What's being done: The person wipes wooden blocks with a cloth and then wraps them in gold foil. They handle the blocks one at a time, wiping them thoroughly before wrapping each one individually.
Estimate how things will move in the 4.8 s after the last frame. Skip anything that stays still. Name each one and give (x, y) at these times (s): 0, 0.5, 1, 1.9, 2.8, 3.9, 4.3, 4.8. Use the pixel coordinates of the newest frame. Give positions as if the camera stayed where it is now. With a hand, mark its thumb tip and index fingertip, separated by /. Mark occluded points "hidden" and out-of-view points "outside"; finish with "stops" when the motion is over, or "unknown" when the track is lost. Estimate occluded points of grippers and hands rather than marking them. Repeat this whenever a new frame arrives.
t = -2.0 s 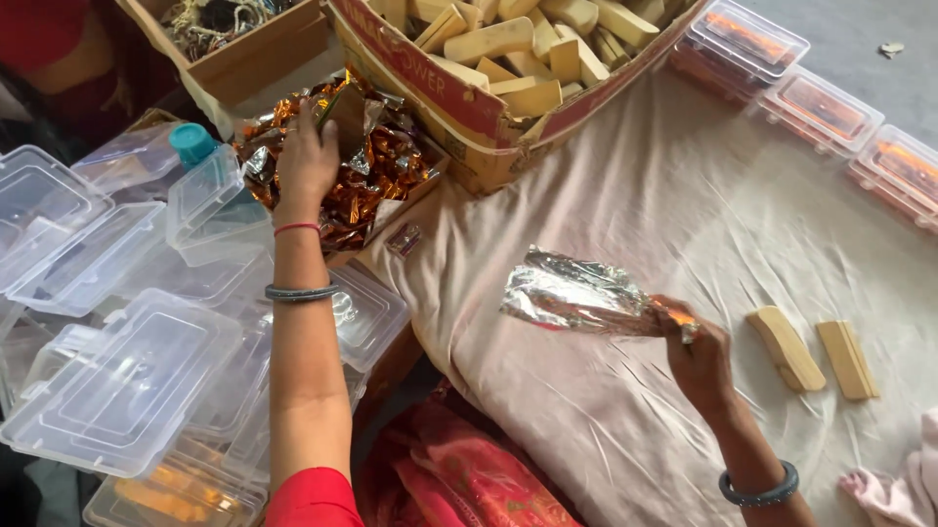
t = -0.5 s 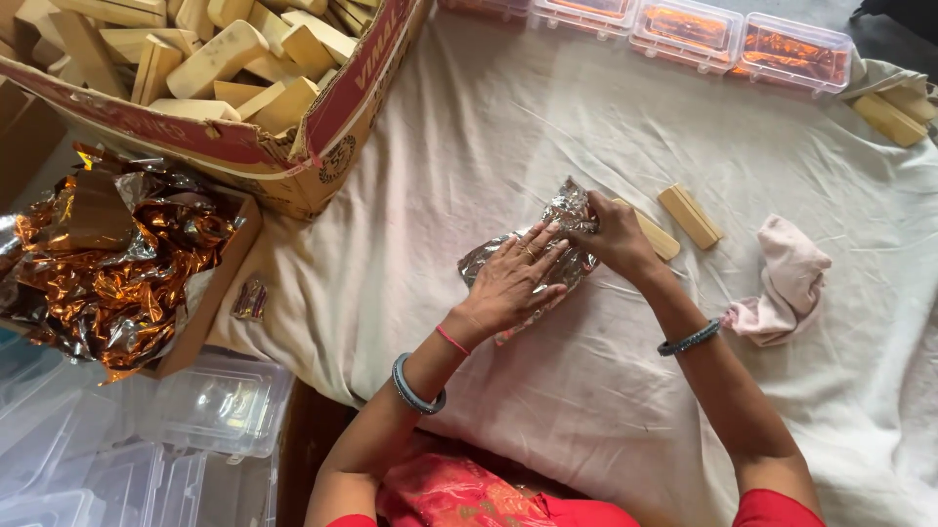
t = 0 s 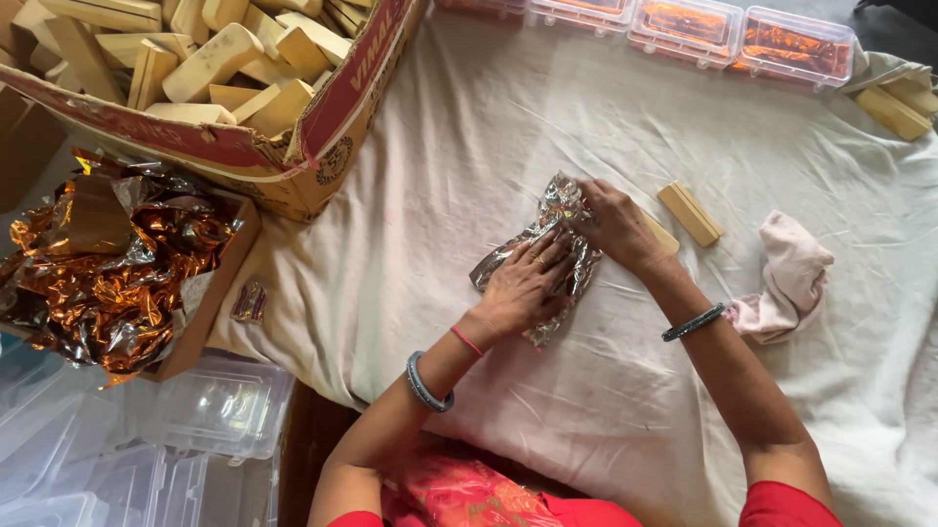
gold and silver foil sheet: (542, 256) (551, 241) (547, 250) (548, 250) (556, 254) (555, 241) (551, 241) (541, 243)
wooden block: (660, 236) (660, 236) (660, 236) (660, 236) (650, 217) (654, 213) (648, 202) (565, 201)
left hand: (566, 297)/(573, 254) (578, 290)/(578, 240) (526, 297)/(502, 259) (556, 210)/(552, 194) (593, 262)/(580, 205) (590, 263)/(585, 211) (593, 269)/(592, 214) (587, 272)/(578, 213)
right hand: (564, 226)/(571, 188) (538, 257)/(532, 238) (529, 263)/(540, 216) (527, 277)/(537, 218) (640, 228)/(657, 203) (648, 226)/(669, 189) (645, 223)/(672, 195) (564, 218)/(569, 191)

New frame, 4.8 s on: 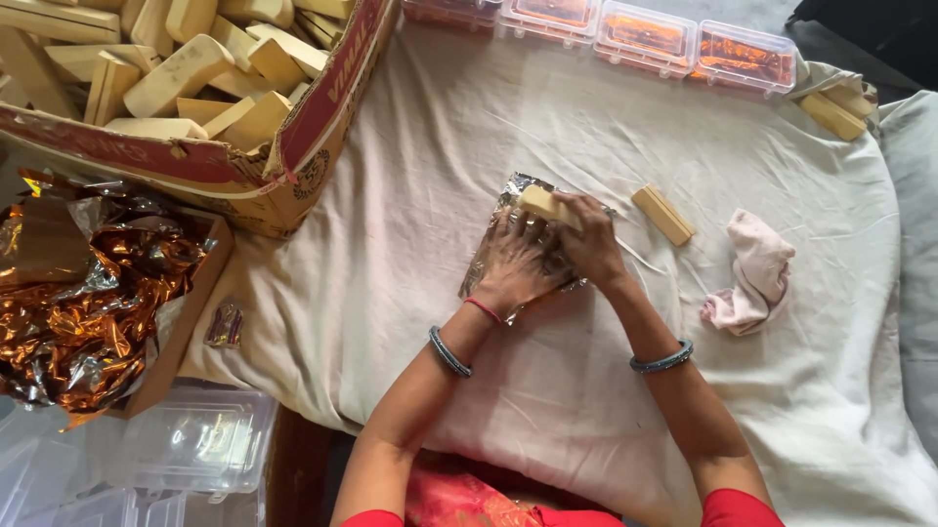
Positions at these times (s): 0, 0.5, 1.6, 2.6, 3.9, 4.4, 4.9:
gold and silver foil sheet: (525, 249) (528, 260) (528, 261) (533, 266) (542, 279) stops
wooden block: (548, 206) (555, 216) (544, 221) (545, 223) (551, 241) stops
left hand: (571, 275)/(560, 217) (567, 313)/(560, 257) (567, 314)/(564, 260) (568, 315)/(562, 261) (522, 225)/(529, 210) stops
right hand: (548, 223)/(552, 196) (555, 228)/(559, 196) (554, 226)/(559, 205) (576, 228)/(575, 223) (578, 247)/(583, 237) (601, 237)/(609, 222) (597, 244)/(593, 219)

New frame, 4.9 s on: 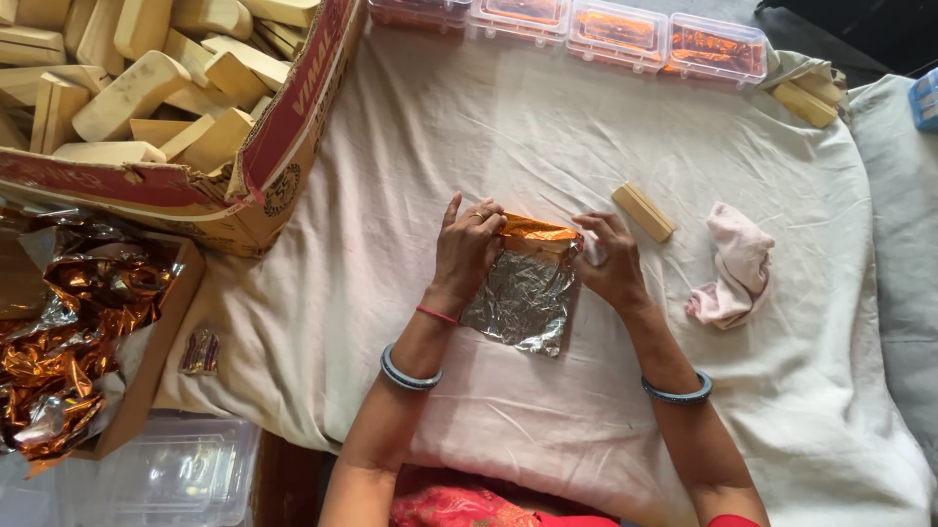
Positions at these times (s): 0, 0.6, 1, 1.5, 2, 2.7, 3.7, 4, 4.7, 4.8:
gold and silver foil sheet: (525, 283) (527, 282) (527, 277) (527, 272) (520, 277) (550, 257) (559, 250) (546, 249) (556, 237) (557, 237)
left hand: (500, 237)/(505, 221) (498, 235)/(503, 221) (497, 233)/(501, 221) (493, 233)/(496, 218) (491, 239)/(472, 212) (541, 224)/(547, 175) (527, 223)/(524, 202) (513, 217)/(513, 198) (537, 223)/(538, 209) (534, 224)/(536, 209)
right hand: (579, 246)/(573, 221) (591, 239)/(589, 238) (559, 244)/(560, 237) (551, 242)/(562, 224) (552, 248)/(561, 229) (580, 237)/(587, 215) (606, 214)/(617, 197) (582, 230)/(585, 210) (581, 234)/(581, 218) (580, 235)/(581, 220)

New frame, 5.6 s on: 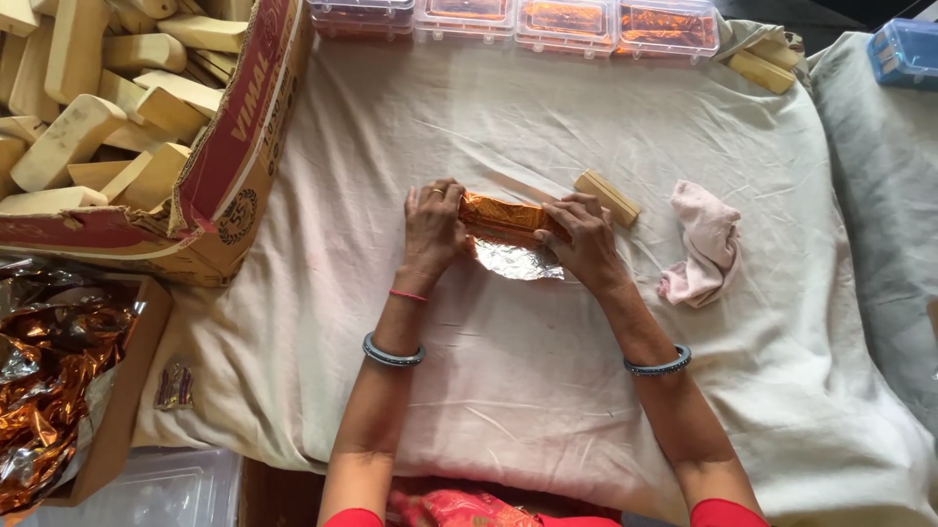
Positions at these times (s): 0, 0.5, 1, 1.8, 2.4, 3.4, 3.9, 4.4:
gold and silver foil sheet: (509, 233) (518, 233) (522, 228) (519, 230) (515, 231) (518, 243) (515, 248) (513, 183)
left hand: (455, 220)/(464, 192) (509, 251)/(495, 248) (518, 258)/(505, 255) (511, 265)/(506, 262) (513, 270)/(499, 273) (493, 247)/(484, 222) (487, 261)/(486, 223) (519, 289)/(527, 280)
right hand: (535, 236)/(545, 207) (535, 239)/(544, 210) (549, 229)/(555, 205) (534, 247)/(543, 214) (534, 240)/(544, 205) (538, 252)/(542, 234) (525, 266)/(527, 231) (521, 202)/(526, 172)

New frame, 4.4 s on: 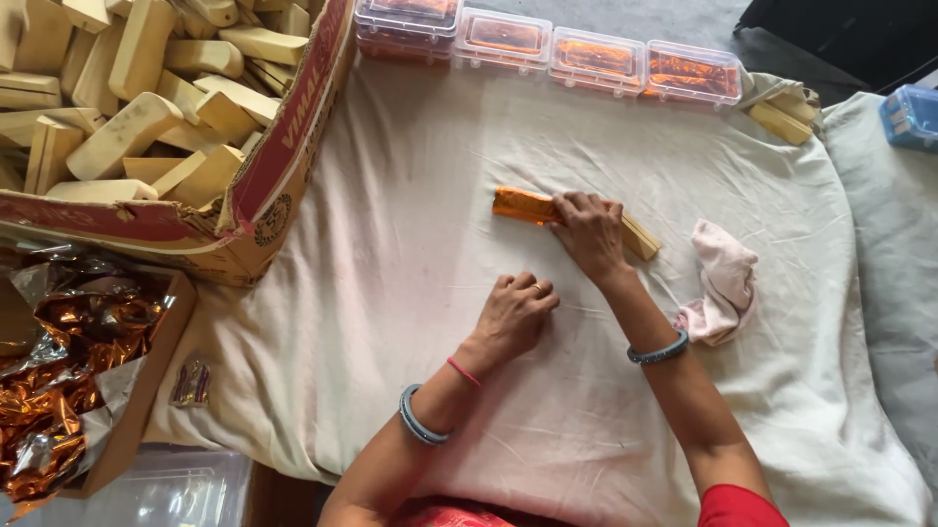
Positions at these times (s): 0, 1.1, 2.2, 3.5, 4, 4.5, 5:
gold and silver foil sheet: (539, 208) (575, 162) stops
wooden block: (635, 236) (626, 222) (590, 234) (606, 230) stops
brown tape roll: (12, 318) (12, 318) (12, 318) outside outside outside outside
left hand: (542, 312)/(551, 304) (550, 313)/(550, 307) outside (57, 314)/(44, 300) (12, 333)/outside outside outside
right hand: (546, 227)/(553, 199) (619, 210)/(638, 187) (586, 241)/(590, 219) (305, 327)/(287, 315) (59, 289)/(7, 272) (96, 306)/(85, 299) outside

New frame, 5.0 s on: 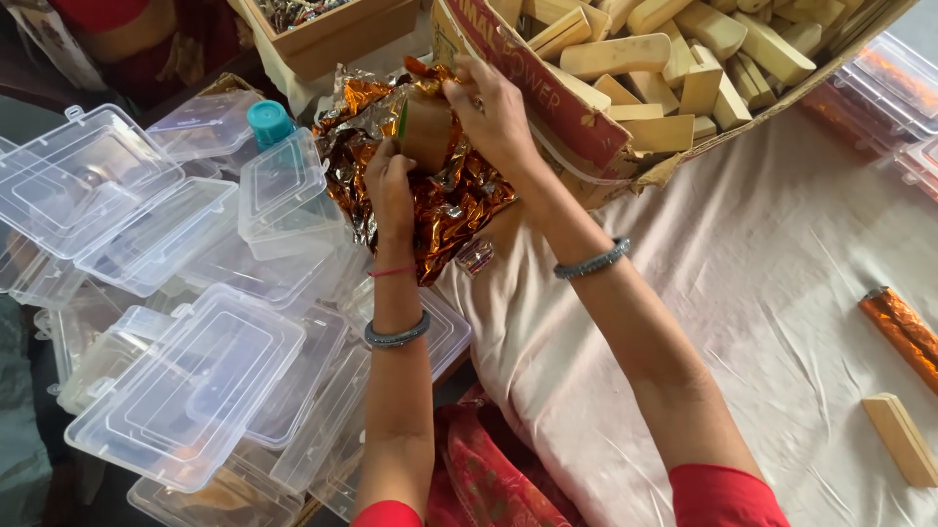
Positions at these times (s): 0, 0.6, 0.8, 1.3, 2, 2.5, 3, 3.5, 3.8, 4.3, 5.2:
brown tape roll: (424, 129) (428, 136) (431, 140) (406, 130) (424, 126) (454, 125) (448, 125) (472, 160) stops
gold and silver foil sheet: hidden hidden hidden (470, 148) (503, 232) (690, 340) (719, 384) (721, 372) (760, 384) (768, 386) (783, 462)
left hand: (402, 158)/(415, 140) (412, 138)/(415, 152) (412, 147)/(413, 161) (385, 131)/(400, 144) (421, 130)/(414, 135) (451, 142)/(433, 114) (423, 160)/(422, 110) (654, 230)/(666, 209) (722, 485)/(837, 419) (761, 417)/(824, 404) (809, 433)/(818, 430)
right hand: (451, 85)/(457, 59) (476, 107)/(467, 100) (474, 110)/(461, 101) (515, 132)/(509, 129) (579, 244)/(570, 241) (799, 391)/(779, 381) (818, 447)/(800, 433) (826, 450)/(807, 442) (840, 455)/(817, 447) (880, 471)/(843, 457) (833, 470)/(876, 452)

